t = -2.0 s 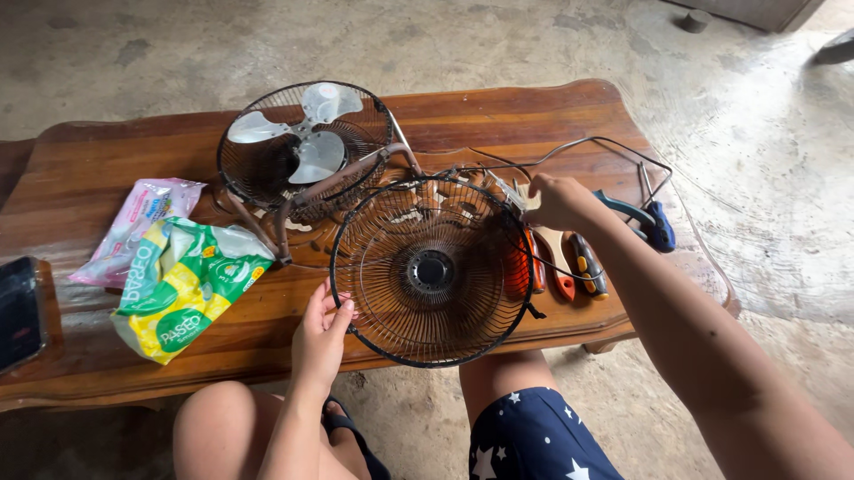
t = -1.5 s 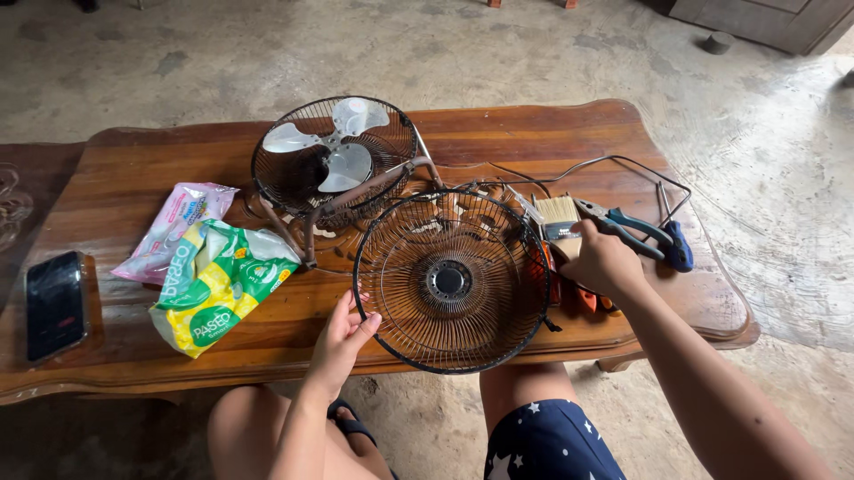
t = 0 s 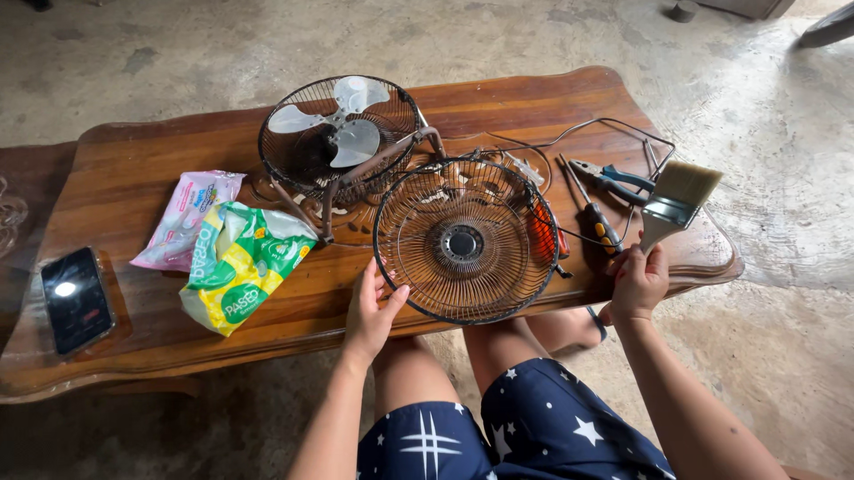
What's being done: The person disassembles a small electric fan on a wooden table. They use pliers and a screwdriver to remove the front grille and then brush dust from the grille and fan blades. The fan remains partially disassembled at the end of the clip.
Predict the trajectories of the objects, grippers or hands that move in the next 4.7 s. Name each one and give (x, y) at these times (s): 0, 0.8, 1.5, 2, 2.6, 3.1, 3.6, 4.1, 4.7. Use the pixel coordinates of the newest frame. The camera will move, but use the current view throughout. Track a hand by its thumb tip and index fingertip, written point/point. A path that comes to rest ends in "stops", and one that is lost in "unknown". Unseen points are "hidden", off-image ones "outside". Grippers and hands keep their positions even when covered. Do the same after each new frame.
round black wire fan grille: (463, 243) (454, 256) (454, 256) (454, 256) (449, 254) (449, 253) (449, 250) (450, 252) (457, 246)
paintbrush with orange-tipped handle: (663, 220) (732, 314) (714, 322) (651, 168) (537, 196) (482, 177) (450, 170) (444, 168) (453, 189)
left hand: (405, 290)/(379, 255) (248, 375)/(277, 340) (252, 380)/(279, 351) (370, 241)/(330, 220) (369, 232)/(372, 213) (372, 235)/(373, 209) (372, 238)/(373, 210) (375, 239)/(374, 213) (359, 236)/(360, 224)
right hand: (635, 248)/(635, 235) (676, 304)/(672, 297) (670, 309)/(665, 292) (636, 230)/(643, 226) (558, 165)/(568, 156) (494, 168)/(494, 172) (461, 171)/(460, 169) (448, 197)/(450, 191) (471, 214)/(468, 203)

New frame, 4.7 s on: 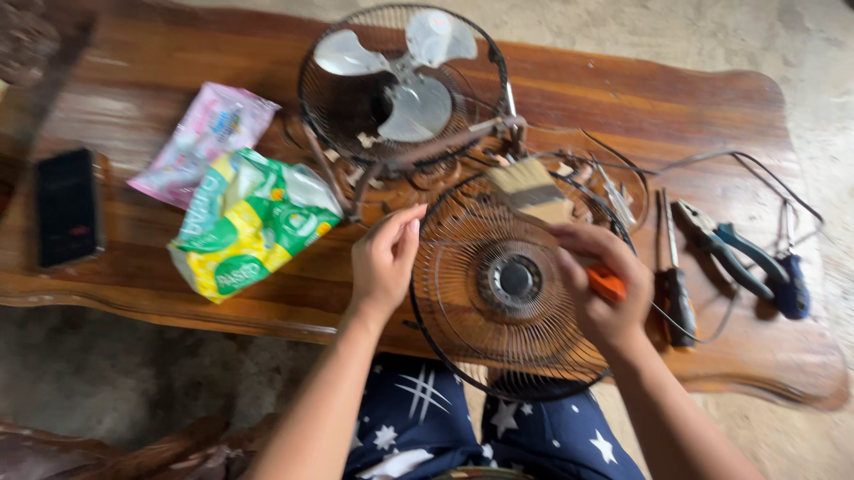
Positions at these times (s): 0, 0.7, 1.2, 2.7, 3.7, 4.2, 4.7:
paintbrush with orange-tipped handle: (554, 220) (604, 263) (614, 257) (648, 256) (580, 114) (543, 68) (657, 98)
green and yellow tissue pack: (254, 223) (222, 238) stops
fan body with silver blades and stand: (403, 85) (403, 85) (411, 90) (401, 107) (384, 94) (345, 91) (355, 83)
left hand: (414, 225)/(418, 208) (298, 232)/(272, 194) (386, 183)/(387, 156) (442, 172)/(482, 152) (314, 151)/(312, 158) (331, 174)/(260, 158) (383, 189)/(349, 143)
right hand: (563, 253)/(564, 238) (626, 297)/(629, 296) (637, 292)/(649, 291) (700, 291)/(714, 274) (489, 137)/(486, 129) (469, 86)/(455, 69) (556, 122)/(538, 89)

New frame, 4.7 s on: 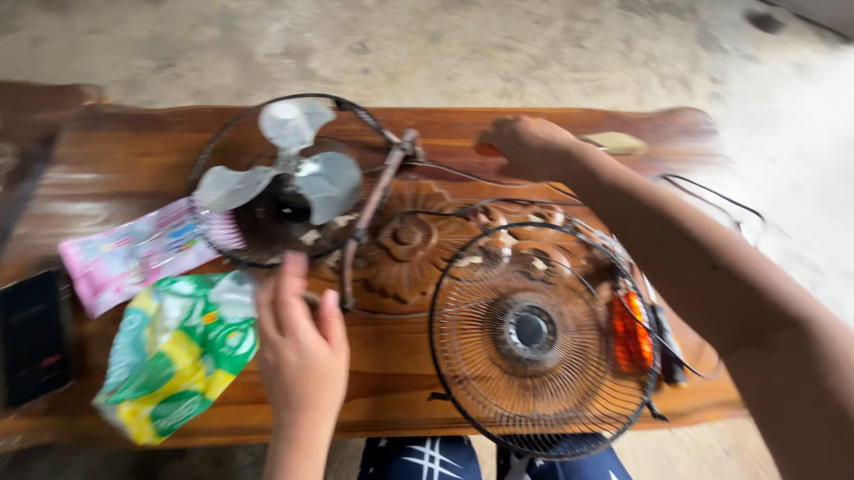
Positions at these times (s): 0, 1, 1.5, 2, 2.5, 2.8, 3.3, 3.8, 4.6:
paintbrush with orange-tipped handle: (590, 144) outside outside (783, 414) (831, 371) (845, 319) (717, 131) (476, 148) (692, 219)
black power cord with plug: (670, 177) (673, 159) (657, 162) (673, 151) (729, 91) (828, 104) (419, 48) outside (463, 59)
left hand: (332, 289)/(289, 252) (584, 228)/(594, 227) (591, 199)/(600, 198) (579, 183)/(622, 161) (582, 150)/(615, 127) (554, 65)/(589, 32) outside (477, 17)/outside (433, 179)/(425, 174)
right hand: (501, 175)/(479, 145) (738, 270)/(756, 261) (694, 335)/(711, 329) (771, 341)/(780, 343) (839, 300)/(846, 301) outside (683, 60)/(695, 44) (489, 73)/(486, 75) (658, 134)/(644, 139)

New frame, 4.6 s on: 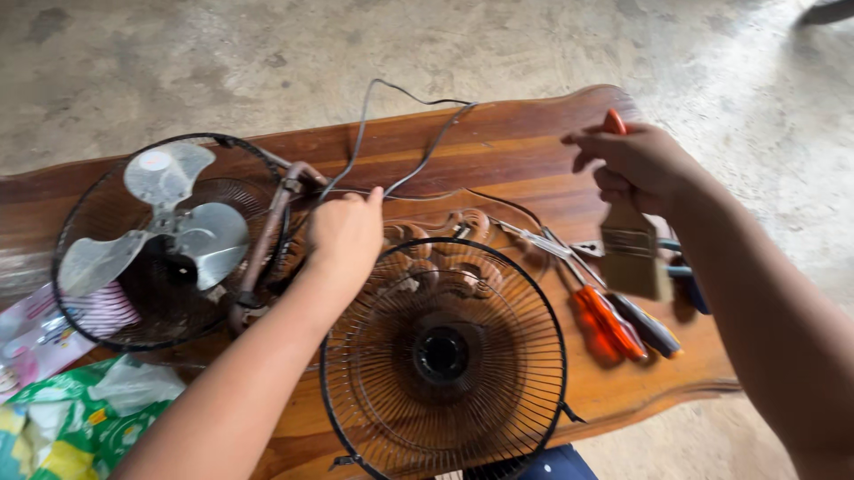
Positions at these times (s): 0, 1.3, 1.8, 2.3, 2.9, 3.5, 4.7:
paintbrush with orange-tipped handle: (626, 220) (696, 234) (675, 230) (759, 255) (596, 177) (627, 171) (583, 192)
black power cord with plug: (380, 81) (443, 77) stops
pliers with teal handles: (674, 257) (674, 257) (654, 248) (642, 244) (584, 173) (585, 182) (563, 167)
blue-handled screwdriver: (694, 287) (687, 272) (662, 215) (652, 216) (611, 162) (631, 192) (573, 197)
black and orange screwdriver: (640, 324) (640, 324) (683, 327) (671, 317) (611, 245) (595, 237) (598, 247)
red-handled screwdriver: (612, 321) (612, 321) (663, 337) (660, 324) (608, 262) (565, 210) (547, 206)
red-handled screwdriver: (595, 328) (595, 328) (648, 348) hidden hidden hidden (527, 212)
clear tester screwdriver: (540, 241) hidden (600, 251) (605, 250) (577, 180) (517, 206) (506, 221)
left hand: (368, 206)/(361, 201) (550, 233)/(556, 225) (615, 304)/(625, 294) (613, 305)/(641, 301) (579, 229)/(587, 229) (579, 258)/(552, 209) (574, 244)/(580, 231)
right hand: (582, 138)/(570, 144) (682, 274)/(682, 251) (668, 243)/(647, 222) (638, 265)/(641, 227) (580, 198)/(601, 189) (622, 176)/(614, 176) (582, 211)/(586, 193)

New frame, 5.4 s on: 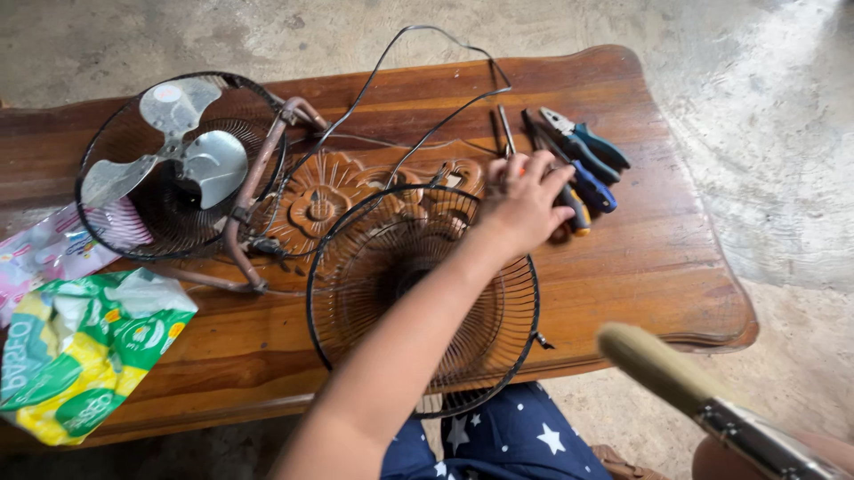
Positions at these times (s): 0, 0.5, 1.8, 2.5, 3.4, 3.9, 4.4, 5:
round black wire fan grille: (419, 293) (425, 280) stops
paintbrush with orange-tipped handle: (734, 427) (471, 256) (373, 228) (385, 241) (387, 253) (387, 239) (381, 278) (331, 291)
left hand: (572, 213)/(571, 163) (317, 259)/(318, 238) (293, 257)/(327, 253) (286, 259)/(324, 252) (286, 263)/(317, 242) (279, 264)/(316, 243) (281, 263)/(317, 252) (278, 256)/(314, 251)
right hand: (597, 295)/(568, 298) (525, 223)/(495, 226) (393, 269)/(388, 258) (433, 238)/(437, 229) (441, 252)/(448, 242) (434, 256)/(437, 249) (430, 257)/(431, 247) (358, 253)/(353, 245)

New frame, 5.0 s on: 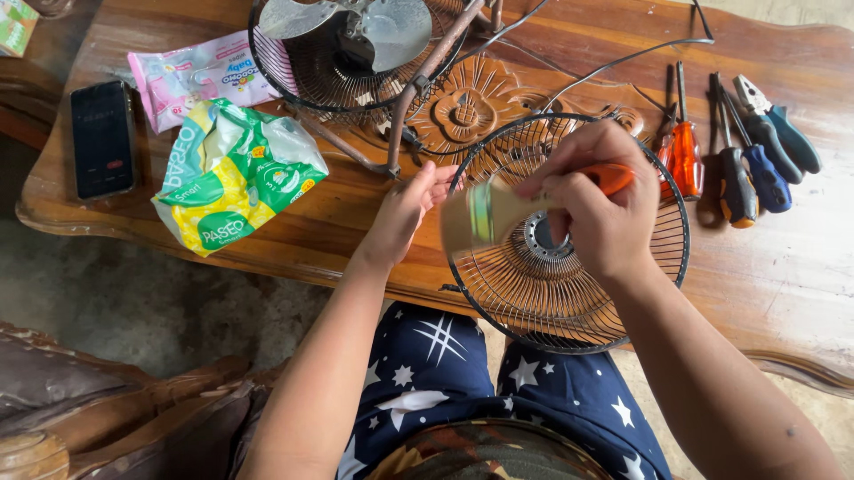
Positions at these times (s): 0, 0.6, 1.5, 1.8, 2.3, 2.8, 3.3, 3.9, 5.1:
paintbrush with orange-tipped handle: (514, 207) (516, 236) (513, 267) (517, 279) (531, 304) (529, 307) (587, 304) (619, 300) (667, 324)
left hand: (429, 168)/(456, 175) (458, 177)/(464, 166) (457, 177)/(465, 168) (456, 178)/(465, 171) (456, 177)/(465, 170) (453, 176)/(461, 168) (457, 173)/(465, 167) (460, 175)/(469, 172) (463, 183)/(468, 168)
right hand: (555, 177)/(555, 166) (554, 211)/(551, 209) (540, 236)/(538, 233) (549, 257)/(547, 253) (554, 277)/(555, 273) (563, 296)/(566, 296) (621, 291)/(624, 288) (665, 291)/(674, 277) (703, 299)/(707, 315)

